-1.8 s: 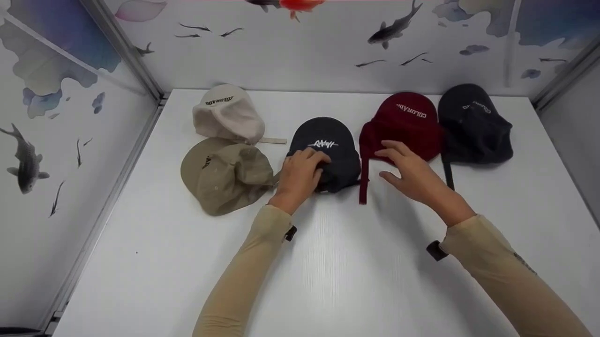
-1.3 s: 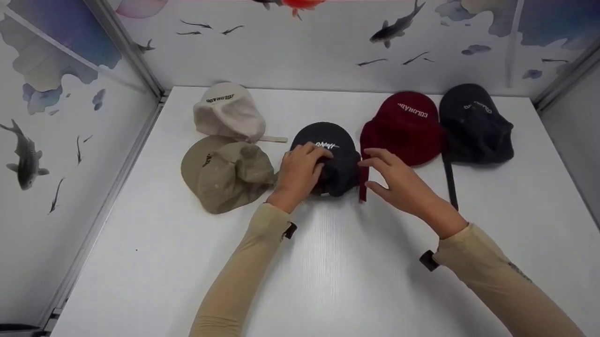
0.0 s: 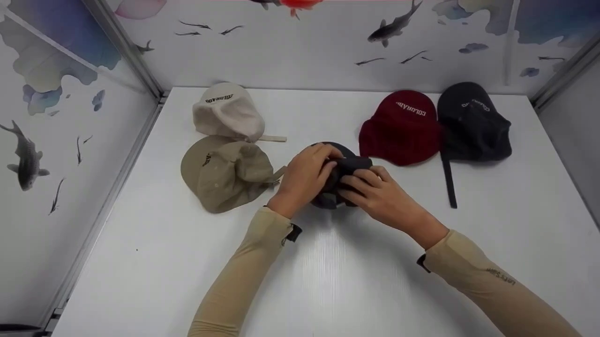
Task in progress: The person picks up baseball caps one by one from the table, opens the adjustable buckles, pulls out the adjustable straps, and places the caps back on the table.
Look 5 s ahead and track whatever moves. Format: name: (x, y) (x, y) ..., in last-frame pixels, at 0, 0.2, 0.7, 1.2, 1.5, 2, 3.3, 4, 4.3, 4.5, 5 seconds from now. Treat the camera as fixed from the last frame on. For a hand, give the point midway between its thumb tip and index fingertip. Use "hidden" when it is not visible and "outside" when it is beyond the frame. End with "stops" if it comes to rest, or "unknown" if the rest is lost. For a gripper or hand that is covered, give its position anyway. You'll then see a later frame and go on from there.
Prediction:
left hand: (343, 161) (345, 161) (346, 166) (342, 174) (343, 181) (343, 188) (340, 172) (346, 185) (344, 185) (342, 186) (339, 187)
right hand: (349, 192) (353, 191) (357, 190) (362, 184) (363, 182) (365, 177) (357, 186) stops

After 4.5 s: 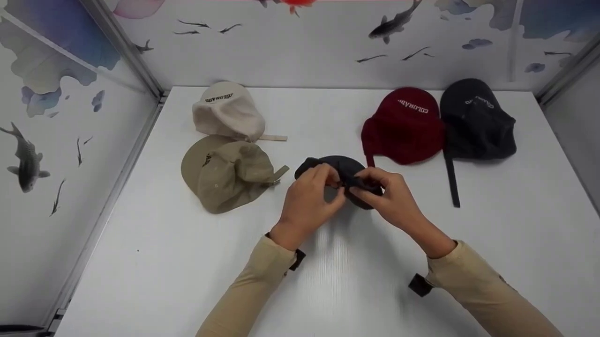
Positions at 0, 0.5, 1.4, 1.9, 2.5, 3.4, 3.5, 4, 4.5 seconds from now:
left hand: (342, 186) (340, 187) (338, 188) (341, 190) (339, 186) (335, 186) (332, 185) (330, 186) (347, 198)

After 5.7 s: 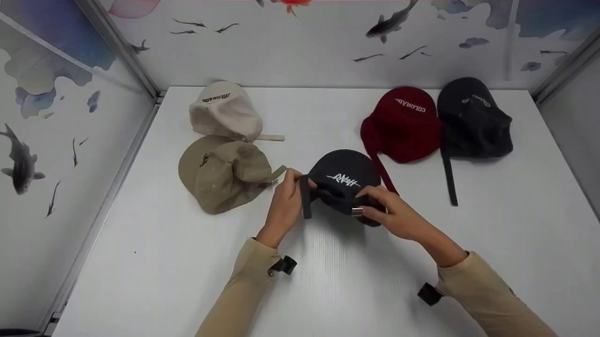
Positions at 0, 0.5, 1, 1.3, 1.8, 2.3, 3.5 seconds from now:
black baseball cap with white graffiti logo: (344, 184) (345, 189) (339, 193) (338, 191) (324, 169) (319, 143) (315, 120)
left hand: (312, 181) (341, 187) (350, 207) (342, 191) (333, 166) (340, 156) (335, 135)
right hand: (361, 209) (360, 216) (359, 226) (361, 218) (367, 221) (367, 223) (374, 211)

